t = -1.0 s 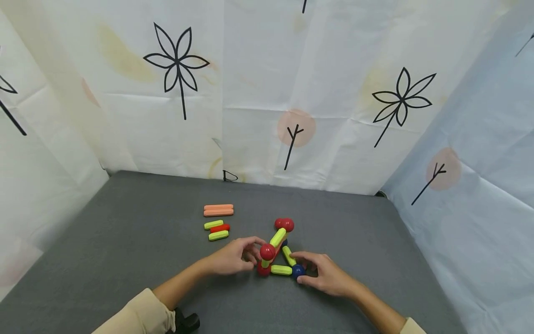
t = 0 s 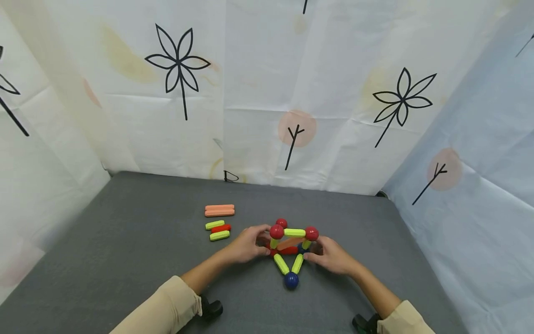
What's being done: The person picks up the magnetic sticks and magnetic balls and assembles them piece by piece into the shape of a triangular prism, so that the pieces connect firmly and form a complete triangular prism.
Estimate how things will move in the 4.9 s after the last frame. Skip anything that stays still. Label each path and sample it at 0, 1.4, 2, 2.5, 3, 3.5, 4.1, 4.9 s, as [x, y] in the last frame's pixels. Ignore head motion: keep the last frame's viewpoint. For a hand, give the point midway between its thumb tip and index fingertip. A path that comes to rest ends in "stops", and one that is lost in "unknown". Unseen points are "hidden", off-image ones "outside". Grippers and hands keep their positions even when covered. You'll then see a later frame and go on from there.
short yellow magnetic stick: [219, 236] [221, 237] [255, 250] [291, 269] stops
red magnetic ball: [282, 224] [282, 224] [282, 224] [282, 224] [282, 224] [282, 224] [279, 220] [293, 249]
left hand: [272, 244] [218, 239] [255, 254] [292, 273] [270, 261] [273, 222] [277, 218] [292, 243]

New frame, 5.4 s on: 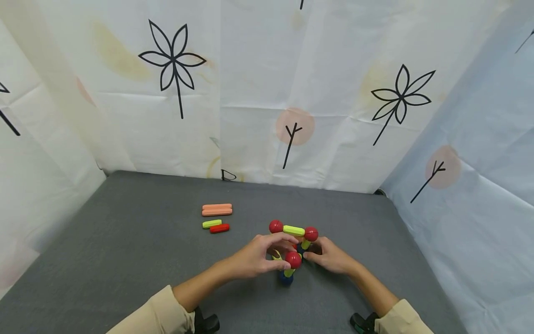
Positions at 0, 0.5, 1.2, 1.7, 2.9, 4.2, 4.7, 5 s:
long peach magnetic stick: [217, 212] [217, 212] [217, 212] [217, 212] [251, 236] [279, 253] stops
left hand: [293, 256] [262, 232] [206, 215] [211, 213] [249, 240] [278, 255] [233, 230] [217, 227]

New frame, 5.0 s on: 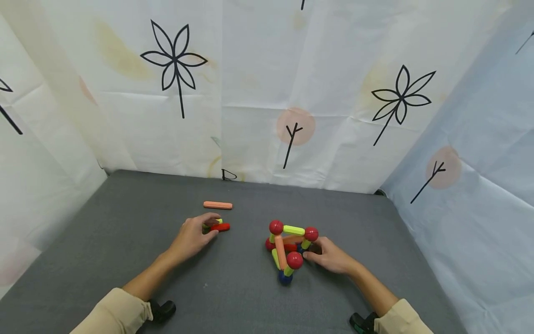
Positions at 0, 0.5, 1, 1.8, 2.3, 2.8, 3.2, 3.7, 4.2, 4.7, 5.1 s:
magnetic stick-and-ball frame: [290, 249] [290, 249] [291, 248] [290, 248] [291, 249] [289, 249] [286, 244] [283, 237] stops
short yellow magnetic stick: [289, 272] [289, 272] [289, 272] [289, 272] [289, 272] [284, 272] [270, 262] [264, 241] [262, 237] stops
red magnetic ball: [295, 261] [295, 261] [295, 261] [295, 261] [295, 261] [290, 261] [275, 252] [268, 232] [265, 227] stops
long peach magnetic stick: [280, 252] [280, 252] [280, 252] [280, 252] [280, 252] [277, 254] [270, 239] [273, 234] [276, 229] stops
short red magnetic stick: [220, 227] [222, 227] [245, 235] [278, 246] [284, 243] [283, 243] [277, 234] [280, 221] stops
left hand: [217, 227] [221, 229] [242, 233] [275, 237] [280, 233] [270, 257] [268, 251] [262, 237] [239, 211] [211, 198] [212, 203]
right hand: [296, 249] [296, 249] [298, 250] [300, 254] [300, 255] [299, 256] [295, 262] [293, 259] [289, 260] stops

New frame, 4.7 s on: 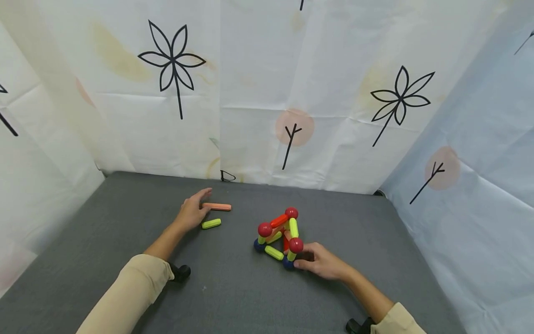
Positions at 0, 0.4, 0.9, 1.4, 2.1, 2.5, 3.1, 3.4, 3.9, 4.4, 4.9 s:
long peach magnetic stick: [217, 206] [216, 207] [219, 205] [249, 242] [274, 252] [276, 250] stops
short yellow magnetic stick: [211, 224] [211, 224] [211, 224] [211, 224] [211, 224] [211, 224] [211, 224] [211, 224] [211, 224] [215, 222] [263, 229]
left hand: [209, 200] [211, 204] [217, 206] [249, 242] [275, 254] [278, 251] [279, 248] [273, 250] [218, 221] [211, 219] [259, 225]

